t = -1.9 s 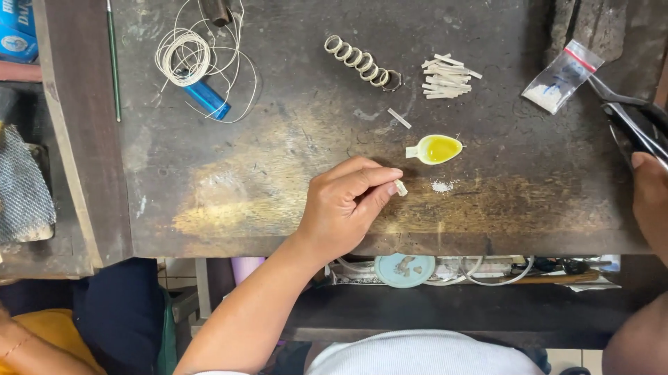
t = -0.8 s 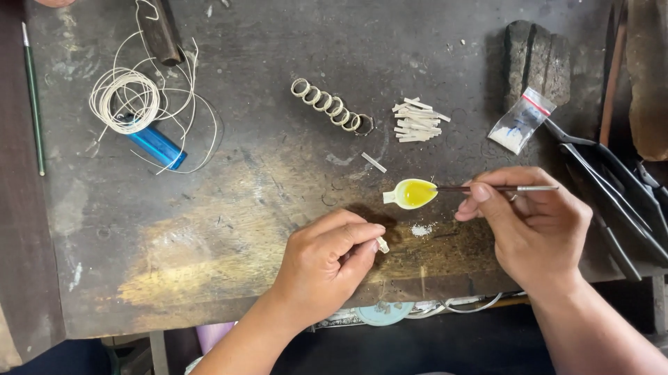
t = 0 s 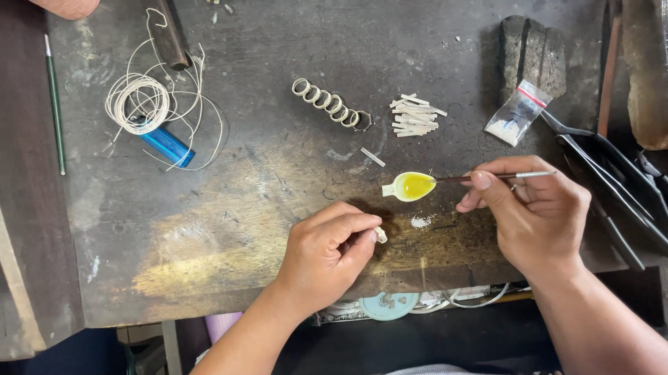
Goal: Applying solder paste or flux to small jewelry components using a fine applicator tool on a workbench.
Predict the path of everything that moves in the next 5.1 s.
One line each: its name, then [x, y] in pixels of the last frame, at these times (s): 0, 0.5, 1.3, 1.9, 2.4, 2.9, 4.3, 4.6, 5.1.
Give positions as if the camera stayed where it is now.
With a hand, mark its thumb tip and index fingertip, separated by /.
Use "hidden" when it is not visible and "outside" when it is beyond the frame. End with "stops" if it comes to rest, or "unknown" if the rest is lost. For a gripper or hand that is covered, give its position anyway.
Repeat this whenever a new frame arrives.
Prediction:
fine brown brush with silver end: [490, 177] [468, 233] [455, 241] [454, 247] [454, 248] [501, 209] [485, 199] stops
left hand: [374, 230]/[381, 224] [376, 237]/[376, 244] [372, 237]/[372, 246] [371, 236]/[372, 245] [373, 236]/[373, 245] [378, 230]/[381, 227] stops
right hand: [473, 176]/[475, 173] [452, 233]/[455, 229] [434, 238]/[441, 234] [435, 239]/[439, 238] [431, 242]/[440, 239] [485, 222]/[484, 202] [477, 198]/[480, 193] [479, 200]/[483, 194] [479, 203]/[481, 196]

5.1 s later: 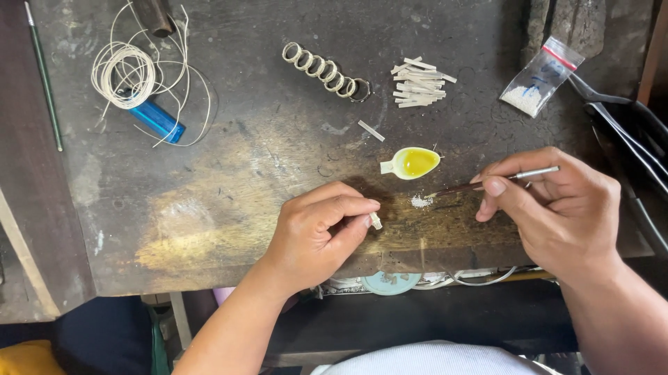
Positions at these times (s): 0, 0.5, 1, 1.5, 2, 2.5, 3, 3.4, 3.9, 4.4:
fine brown brush with silver end: [492, 182] [463, 212] [450, 211] [451, 211] [452, 212] stops
left hand: [369, 214]/[377, 209] [374, 223]/[382, 218] [375, 224]/[381, 224] stops
right hand: [484, 182]/[487, 173] [471, 209]/[469, 204] [454, 214]/[451, 203] [454, 218]/[452, 203] [454, 217]/[452, 204] [455, 217]/[452, 206] [458, 215]/[456, 207] [456, 212]/[456, 208] [456, 213]/[456, 207] [453, 216]/[454, 210]

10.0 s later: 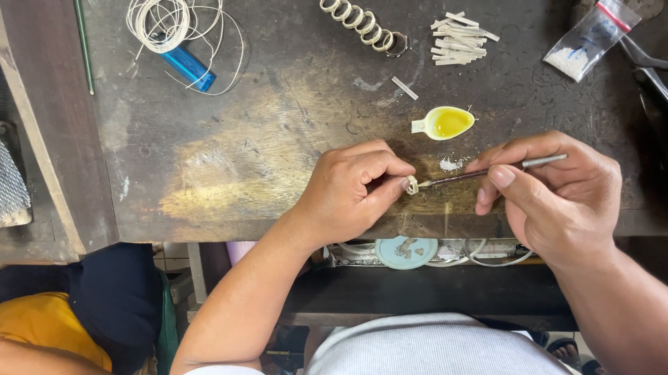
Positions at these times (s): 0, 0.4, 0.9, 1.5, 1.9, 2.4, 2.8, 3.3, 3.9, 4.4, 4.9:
small patterned silver ring: [411, 185] [411, 184] [411, 186] [412, 185] [412, 186] [411, 187] [412, 186] [411, 186] [410, 185] [423, 181] [424, 180]
fine brown brush with silver end: [493, 171] [491, 170] [492, 173] [496, 171] [489, 177] [492, 172] [488, 177] [491, 173] [514, 165] [522, 159] [509, 161]
left hand: [407, 178]/[412, 176] [409, 178]/[412, 177] [407, 178]/[411, 177] [407, 177]/[414, 173] [408, 177]/[413, 173] [409, 180]/[411, 177] [408, 178]/[411, 178] [408, 180]/[412, 176] [405, 178]/[412, 174] [418, 187]/[417, 181] [418, 184]/[418, 181]
right hand: [492, 170]/[493, 164] [491, 171]/[493, 162] [492, 175]/[492, 167] [498, 170]/[497, 162] [493, 174]/[491, 166] [494, 171]/[493, 165] [492, 174]/[489, 167] [493, 171]/[491, 165] [521, 158]/[518, 158] [533, 154]/[528, 155] [519, 158]/[508, 156]

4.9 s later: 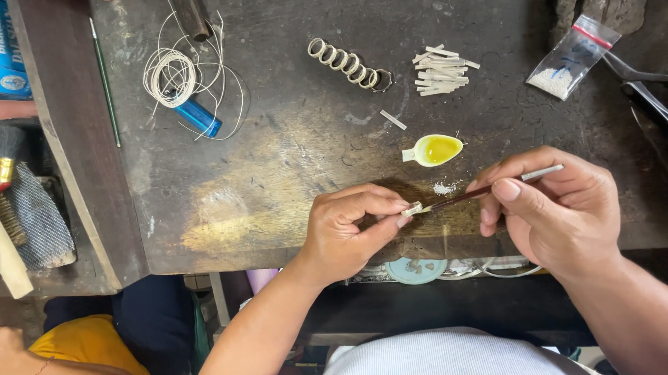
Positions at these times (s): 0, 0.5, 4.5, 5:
small patterned silver ring: [412, 209] [413, 209] [390, 211] [391, 209]
left hand: [407, 213]/[405, 212] [408, 213]/[406, 211] [386, 222]/[385, 206] [386, 218]/[384, 204]

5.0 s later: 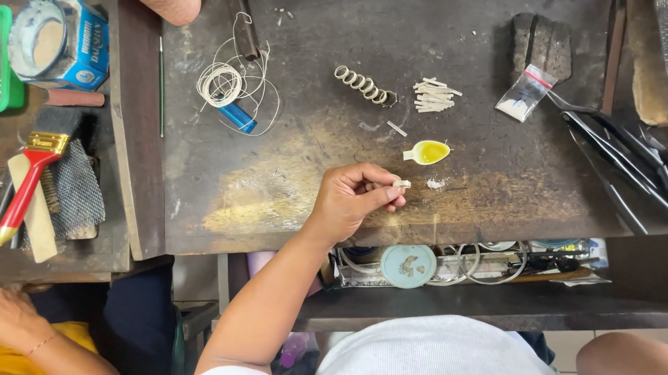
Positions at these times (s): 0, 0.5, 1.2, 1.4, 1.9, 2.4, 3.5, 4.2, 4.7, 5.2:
small patterned silver ring: [402, 184] [402, 186] [407, 179] [416, 185] [423, 196] [430, 206] [426, 220] [398, 184] stops
fine brown brush with silver end: hidden hidden [491, 191] [483, 199] [478, 205] [482, 208] [476, 233] [530, 160] [502, 140] [492, 142]
left hand: [398, 192]/[396, 180] [399, 192]/[397, 182] [407, 193]/[405, 187] [416, 197]/[412, 194] [423, 209]/[421, 202] [434, 213]/[433, 208] [420, 219]/[427, 190] [393, 181]/[398, 173] stops
right hand: outside [661, 266]/[659, 251] [444, 197]/[434, 196] [438, 202]/[428, 204] [433, 204]/[422, 203] [437, 207]/[429, 209] [438, 211]/[431, 208] [553, 150]/[516, 161] [484, 140]/[491, 138] [475, 142]/[481, 138]

